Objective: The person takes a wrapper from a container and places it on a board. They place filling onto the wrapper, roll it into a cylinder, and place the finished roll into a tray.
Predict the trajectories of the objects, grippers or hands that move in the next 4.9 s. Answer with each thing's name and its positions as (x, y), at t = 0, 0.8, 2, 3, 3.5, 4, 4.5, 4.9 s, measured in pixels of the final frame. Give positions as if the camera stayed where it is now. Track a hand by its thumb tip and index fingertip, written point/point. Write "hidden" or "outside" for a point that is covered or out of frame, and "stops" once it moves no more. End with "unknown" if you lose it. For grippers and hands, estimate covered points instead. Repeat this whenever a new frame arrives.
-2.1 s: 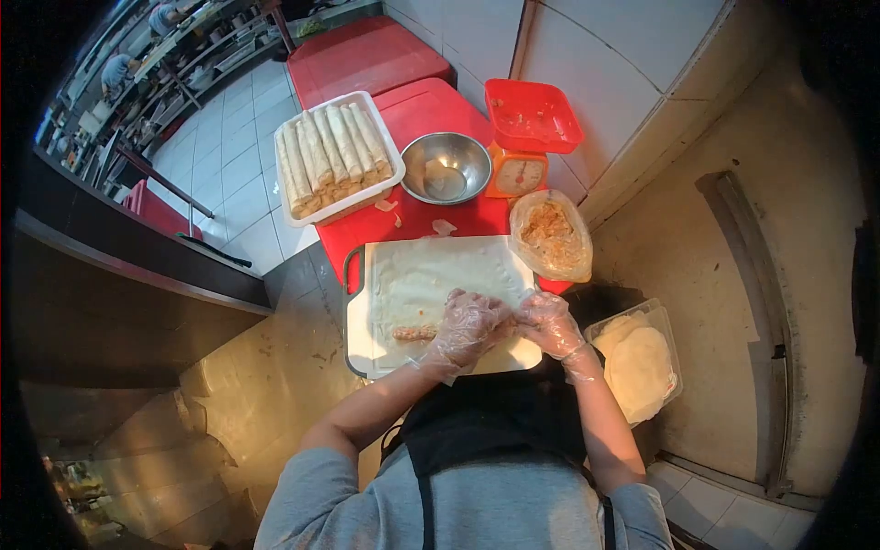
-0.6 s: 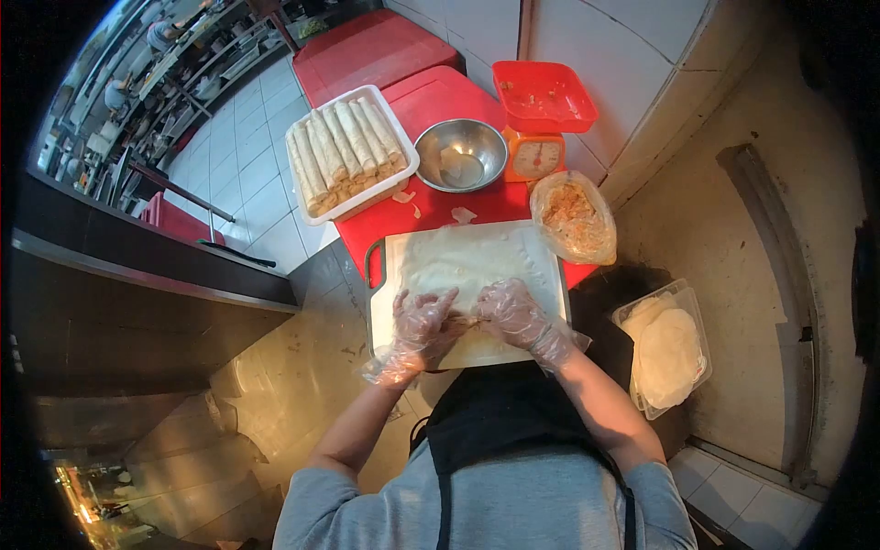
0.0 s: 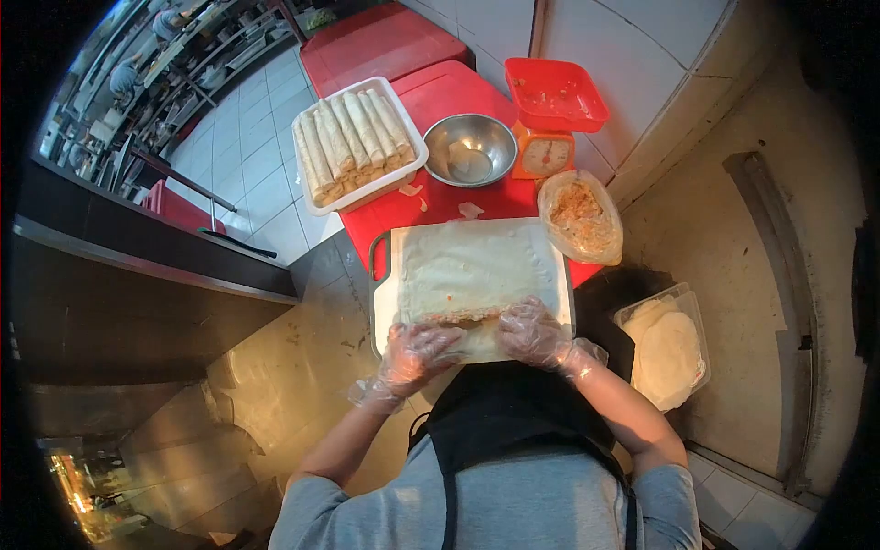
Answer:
left hand: (455, 364)/(459, 336) (462, 348)/(468, 323) (476, 344)/(486, 320) (467, 313)/(472, 288) (506, 312)/(500, 291) (459, 322)/(452, 306) (500, 317)/(497, 303) (472, 324)/(467, 315)
right hand: (508, 342)/(507, 338) (495, 342)/(495, 336) (487, 266)/(490, 261) (486, 310)/(484, 296) (512, 308)/(510, 296) (487, 313)/(486, 301) (517, 312)/(519, 301) (518, 323)/(522, 314)

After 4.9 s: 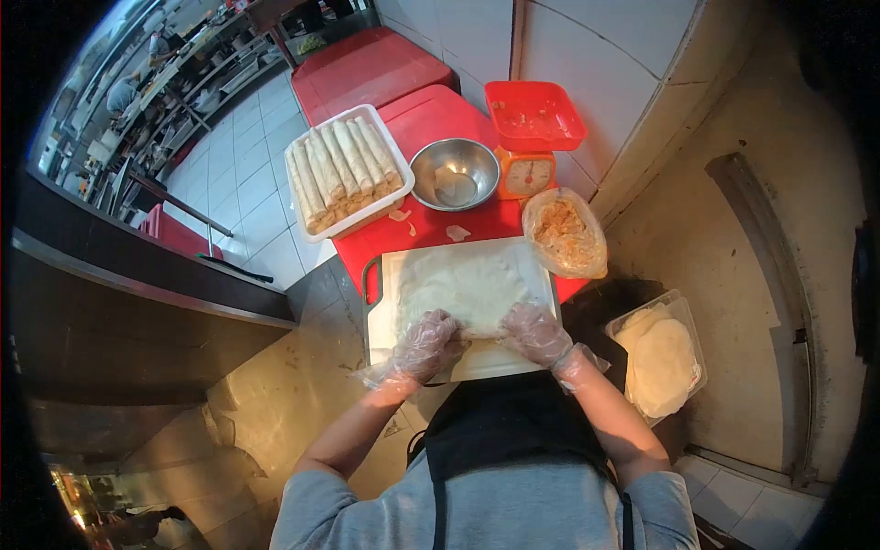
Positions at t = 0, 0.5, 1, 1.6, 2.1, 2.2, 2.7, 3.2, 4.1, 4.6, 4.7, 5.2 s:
left hand: (462, 343)/(456, 335) (450, 353)/(444, 339) (456, 359)/(453, 337) (440, 341)/(444, 325) (465, 342)/(466, 328) (464, 347)/(464, 333) (465, 350)/(464, 336) (477, 343)/(477, 321) (397, 332)/(403, 324) (408, 322)/(375, 300) (409, 320)/(374, 293) (410, 324)/(381, 290)
right hand: (507, 340)/(510, 331) (496, 350)/(498, 339) (491, 364)/(490, 334) (464, 344)/(462, 327) (508, 344)/(503, 331) (507, 345)/(503, 336) (510, 348)/(501, 337) (505, 333)/(493, 322) (428, 337)/(417, 327) (428, 337)/(415, 330) (428, 338)/(416, 330) (428, 219)/(445, 180)

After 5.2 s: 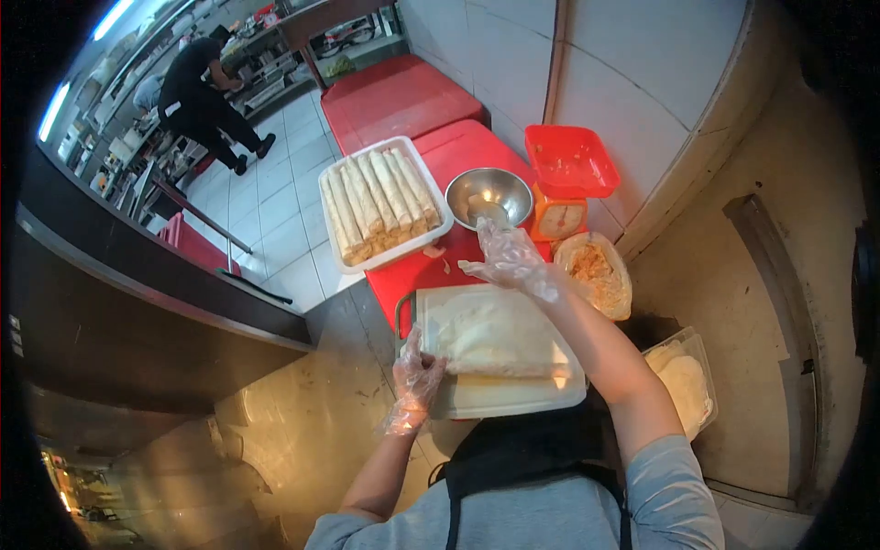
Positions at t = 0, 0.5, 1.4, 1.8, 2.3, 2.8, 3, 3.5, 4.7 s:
left hand: (444, 361)/(417, 326) (444, 360)/(420, 329) (444, 360)/(422, 334) (478, 404)/(461, 365) (462, 392)/(462, 366) (451, 356)/(456, 336) (446, 369)/(446, 346) (447, 354)/(452, 336) (471, 365)/(485, 350)
right hand: (467, 259)/(485, 222) (468, 253)/(484, 241) (466, 384)/(456, 362) (477, 377)/(458, 367) (476, 332)/(463, 310) (465, 371)/(457, 352) (475, 373)/(466, 358) (498, 358)/(494, 352) (551, 370)/(547, 357)

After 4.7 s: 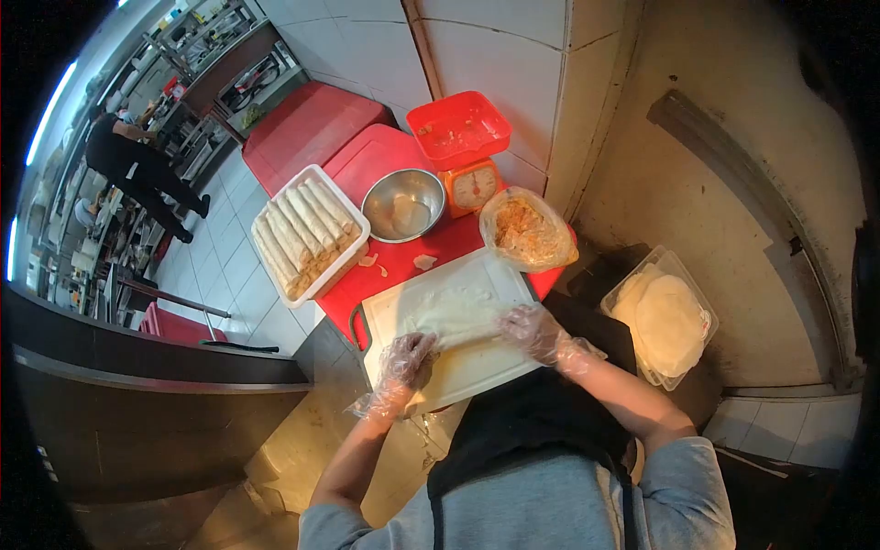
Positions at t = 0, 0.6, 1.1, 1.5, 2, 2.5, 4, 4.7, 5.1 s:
pale spring roll wrapper with filling: (459, 320) (452, 316) (451, 318) (448, 316) (454, 315) (455, 319) (438, 316) (437, 310) (434, 304)
left hand: (429, 355)/(434, 337) (414, 364)/(411, 333) (408, 356)/(413, 331) (404, 342)/(404, 317) (391, 306)/(377, 276) (442, 350)/(439, 320) (413, 346)/(405, 326) (427, 351)/(425, 325) (412, 328)/(409, 310)
right hand: (509, 336)/(500, 324) (393, 242)/(402, 219) (419, 263)/(411, 247) (412, 351)/(411, 305) (494, 326)/(493, 288) (460, 346)/(450, 317) (461, 330)/(458, 315) (467, 331)/(453, 319) (473, 311)/(463, 304)

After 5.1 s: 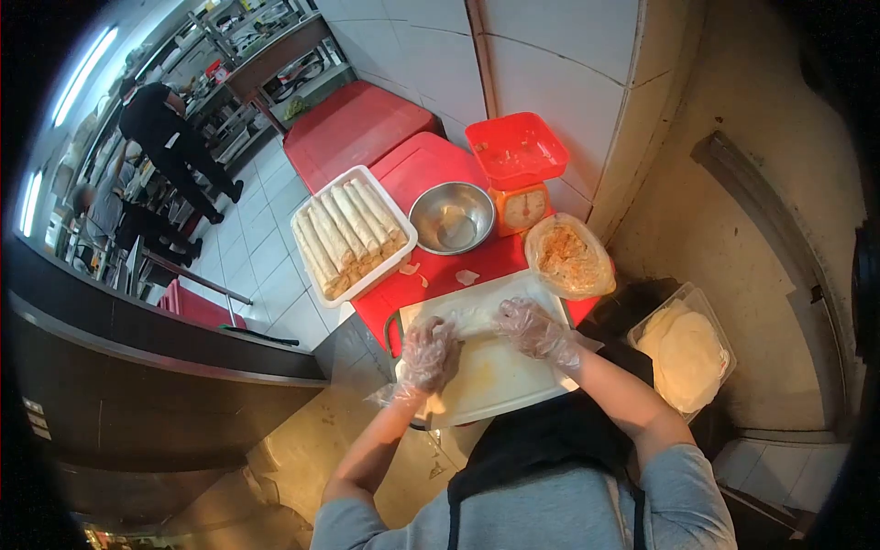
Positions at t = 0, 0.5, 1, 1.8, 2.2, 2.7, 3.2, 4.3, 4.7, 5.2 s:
pale spring roll wrapper with filling: (474, 320) (486, 311) (484, 303) (486, 315) (496, 315) (508, 332) (541, 302) (562, 292) (578, 295) (587, 301)
left hand: (450, 341)/(450, 324) (473, 339)/(472, 314) (491, 326)/(488, 299) (450, 329)/(451, 301) (446, 325)/(453, 294) (513, 332)/(503, 278) (538, 270)/(530, 243) (571, 301)/(555, 240) (590, 314)/(583, 244) (600, 324)/(600, 248)
right hand: (511, 331)/(501, 323) (502, 320)/(494, 312) (503, 311)/(489, 303) (530, 315)/(516, 282) (473, 380)/(457, 337) (504, 317)/(488, 310) (558, 327)/(552, 309) (560, 331)/(559, 303) (568, 330)/(565, 302) (574, 332)/(581, 319)

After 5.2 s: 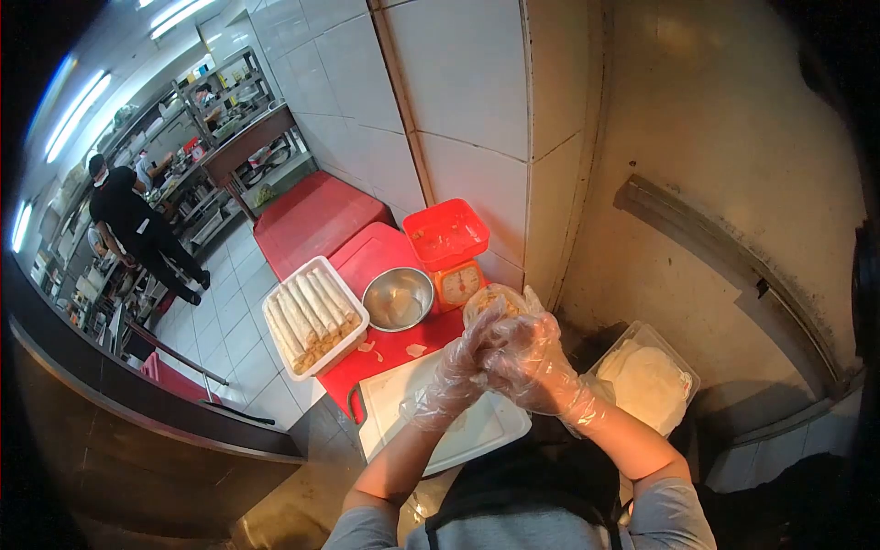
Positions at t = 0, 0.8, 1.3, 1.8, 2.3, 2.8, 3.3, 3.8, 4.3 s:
pale spring roll wrapper with filling: (495, 349) (523, 333) (526, 348) (527, 370) (524, 390) (523, 386) (525, 370) (441, 406) (439, 387)
left hand: (514, 367)/(497, 306) (504, 331)/(501, 306) (511, 342)/(521, 324) (508, 336)/(515, 326) (519, 382)/(523, 377) (507, 379)/(515, 369) (506, 417)/(520, 359) (409, 414)/(389, 378) (450, 399)/(446, 378)
right hand: (488, 376)/(491, 364) (509, 351)/(518, 319) (517, 369)/(514, 339) (531, 384)/(501, 376) (529, 383)/(492, 383) (517, 390)/(487, 391) (504, 387)/(501, 378) (528, 349)/(533, 348) (471, 390)/(466, 376)

